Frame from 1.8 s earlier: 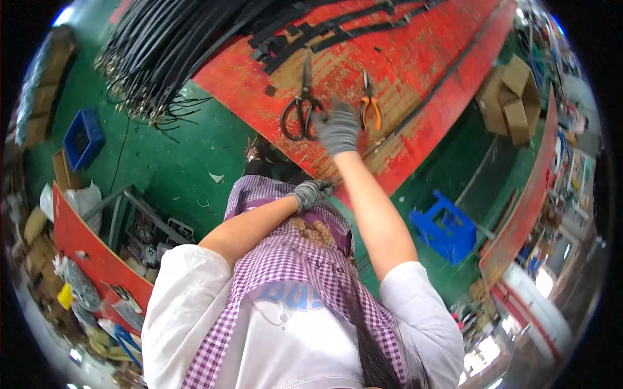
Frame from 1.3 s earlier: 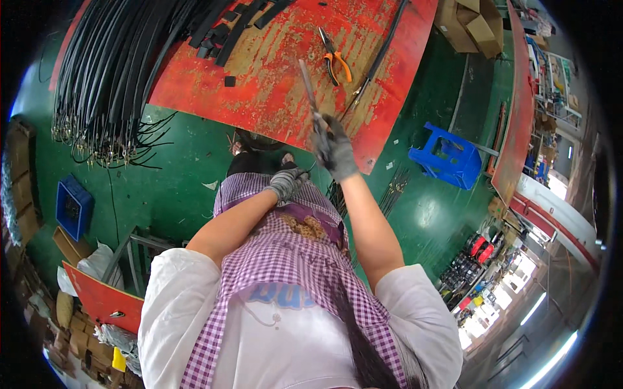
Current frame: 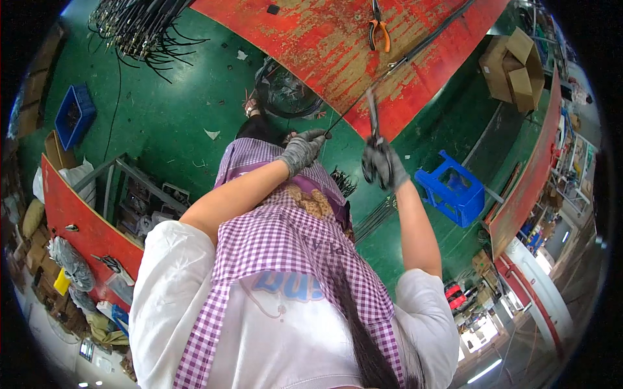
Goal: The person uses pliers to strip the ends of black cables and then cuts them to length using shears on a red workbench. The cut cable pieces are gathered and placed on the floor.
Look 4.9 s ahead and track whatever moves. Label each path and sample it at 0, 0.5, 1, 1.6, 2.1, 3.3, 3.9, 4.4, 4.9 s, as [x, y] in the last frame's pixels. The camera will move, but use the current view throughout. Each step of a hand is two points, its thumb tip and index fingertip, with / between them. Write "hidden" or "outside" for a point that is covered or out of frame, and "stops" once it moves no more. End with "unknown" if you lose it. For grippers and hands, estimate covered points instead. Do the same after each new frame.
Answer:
large black shears: [376, 144] [348, 148] [316, 18] [312, 8] stops
black sleeved cable assembly: [423, 45] [426, 44] [449, 33] [496, 19] [528, 25] outside outside hidden hidden
left hand: [323, 139]/[328, 136] [318, 135]/[323, 132] [296, 124]/[298, 118] [408, 68]/[401, 57] [449, 39]/[449, 42] outside [165, 33]/[166, 36] [156, 61]/[155, 57] [187, 16]/[181, 15]
right hand: [371, 139]/[367, 142] [350, 142]/[345, 146] [310, 27]/[322, 22] [340, 165]/[341, 158] [374, 166]/[366, 165] [295, 123]/[303, 113] [277, 132]/[275, 116] [279, 132]/[278, 128] [279, 131]/[280, 135]

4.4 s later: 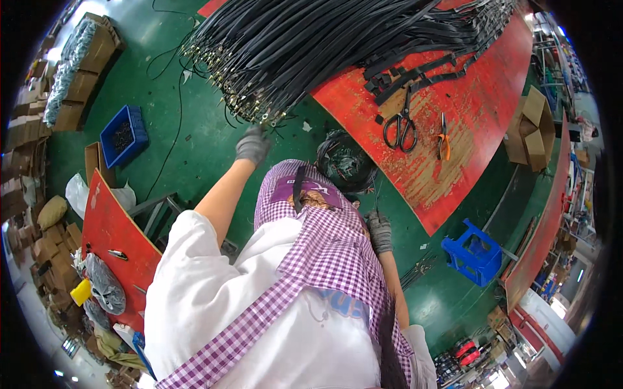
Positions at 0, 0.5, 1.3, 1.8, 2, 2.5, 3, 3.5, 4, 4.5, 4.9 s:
long flat black sleeve: [428, 66] [428, 66] [428, 66] [428, 66] [428, 66] [428, 66] [428, 66] [436, 67] [540, 71] [492, 91] [476, 113]
left hand: [266, 136]/[261, 129] [294, 98]/[286, 93] [282, 108]/[272, 102] [274, 109]/[273, 102] [275, 109]/[272, 102] [393, 150]/[396, 146] [354, 103]/[350, 101] [350, 105]/[346, 103] [348, 103]/[345, 100] [348, 102]/[344, 97] [328, 95]/[326, 94]
right hand: [370, 220]/[368, 216] [372, 219]/[368, 221] [371, 224]/[369, 223] [370, 224]/[369, 222] [370, 221]/[370, 219] [366, 172]/[369, 159] [413, 127]/[412, 134] [414, 70]/[420, 77] [543, 91]/[537, 89] [459, 143]/[456, 146] [425, 189]/[419, 190]

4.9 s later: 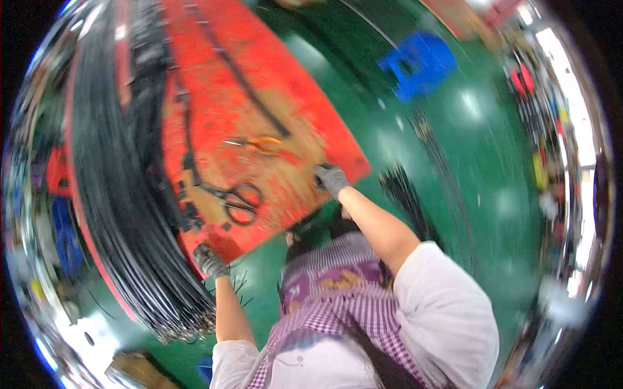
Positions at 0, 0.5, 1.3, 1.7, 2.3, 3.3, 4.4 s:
black cable with ring terminal: hidden hidden hidden [419, 207] [431, 196] [419, 184] [424, 169]
left hand: [207, 250]/[207, 249] [346, 230]/[342, 226] [422, 195]/[417, 195] [416, 198]/[414, 198] [416, 194]/[420, 191] [413, 138]/[414, 127] [428, 170]/[423, 169]
right hand: [315, 168]/[316, 175] [411, 255]/[411, 253] [436, 226]/[433, 230] [424, 213]/[424, 215] [431, 200]/[430, 201] [409, 175]/[407, 177] [425, 168]/[426, 167]

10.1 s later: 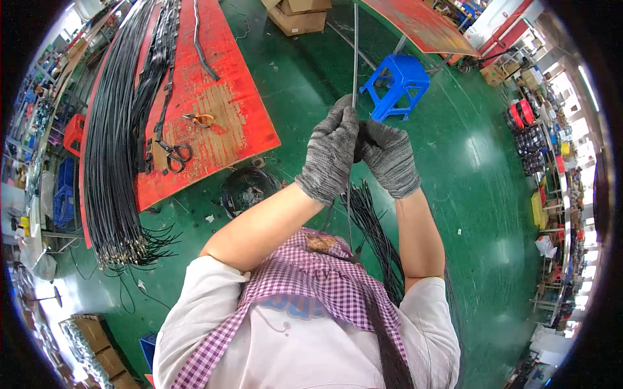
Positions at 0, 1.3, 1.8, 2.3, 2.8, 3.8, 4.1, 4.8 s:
black cable with ring terminal: [354, 156] [362, 170] [357, 189] [341, 198] [341, 203] [229, 168] [181, 138] [174, 178]
thin cable with brass fitting: [354, 115] [384, 116] [390, 117] [353, 94] [332, 103] [216, 96] [161, 60] [170, 172]
left hand: [359, 115]/[357, 97] [351, 162]/[363, 141] [380, 144]/[384, 149] [349, 117]/[358, 118] [328, 126]/[336, 123] [216, 113]/[227, 115] [165, 82]/[173, 86] [175, 178]/[179, 178]
right hand: [356, 141]/[353, 130] [381, 128]/[376, 118] [388, 130]/[382, 127] [356, 103]/[343, 99] [333, 110]/[322, 110] [212, 100]/[212, 103] [157, 73]/[162, 73] [209, 132]/[211, 119]

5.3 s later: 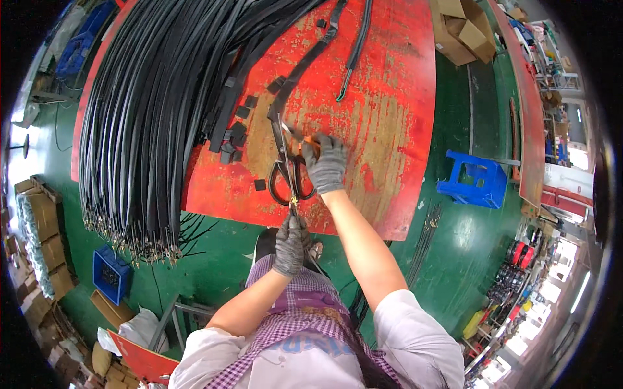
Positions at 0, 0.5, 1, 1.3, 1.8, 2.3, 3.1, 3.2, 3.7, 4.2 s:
black cable with ring terminal: [292, 216] [287, 218] [326, 219] [369, 210] [381, 236] [379, 207] [337, 268] [347, 258] [383, 255] [383, 281]
thin cable with brass fitting: [294, 201] [288, 205] [330, 203] [374, 193] [387, 223] [383, 197] [344, 260] [356, 251] [394, 252] [389, 278]
pull wire with green loop: [344, 89] [344, 89] [390, 190] [400, 258] [400, 227] [422, 234] [384, 228] [381, 237] [393, 259] [408, 290]
left hand: [294, 217]/[300, 224] [290, 221]/[297, 228] [331, 217]/[338, 220] [369, 208]/[374, 215] [382, 233]/[383, 239] [380, 212]/[382, 216] [334, 272]/[334, 282] [347, 261]/[346, 272] [375, 260]/[375, 255] [381, 285]/[380, 280]
right hand: [313, 142]/[327, 135] [346, 109]/[353, 118] [369, 269]/[365, 258] [380, 288]/[370, 276] [383, 239]/[387, 230] [416, 216]/[405, 214] [368, 227]/[359, 214] [366, 237]/[357, 226] [391, 264]/[390, 252] [394, 283]/[385, 275]

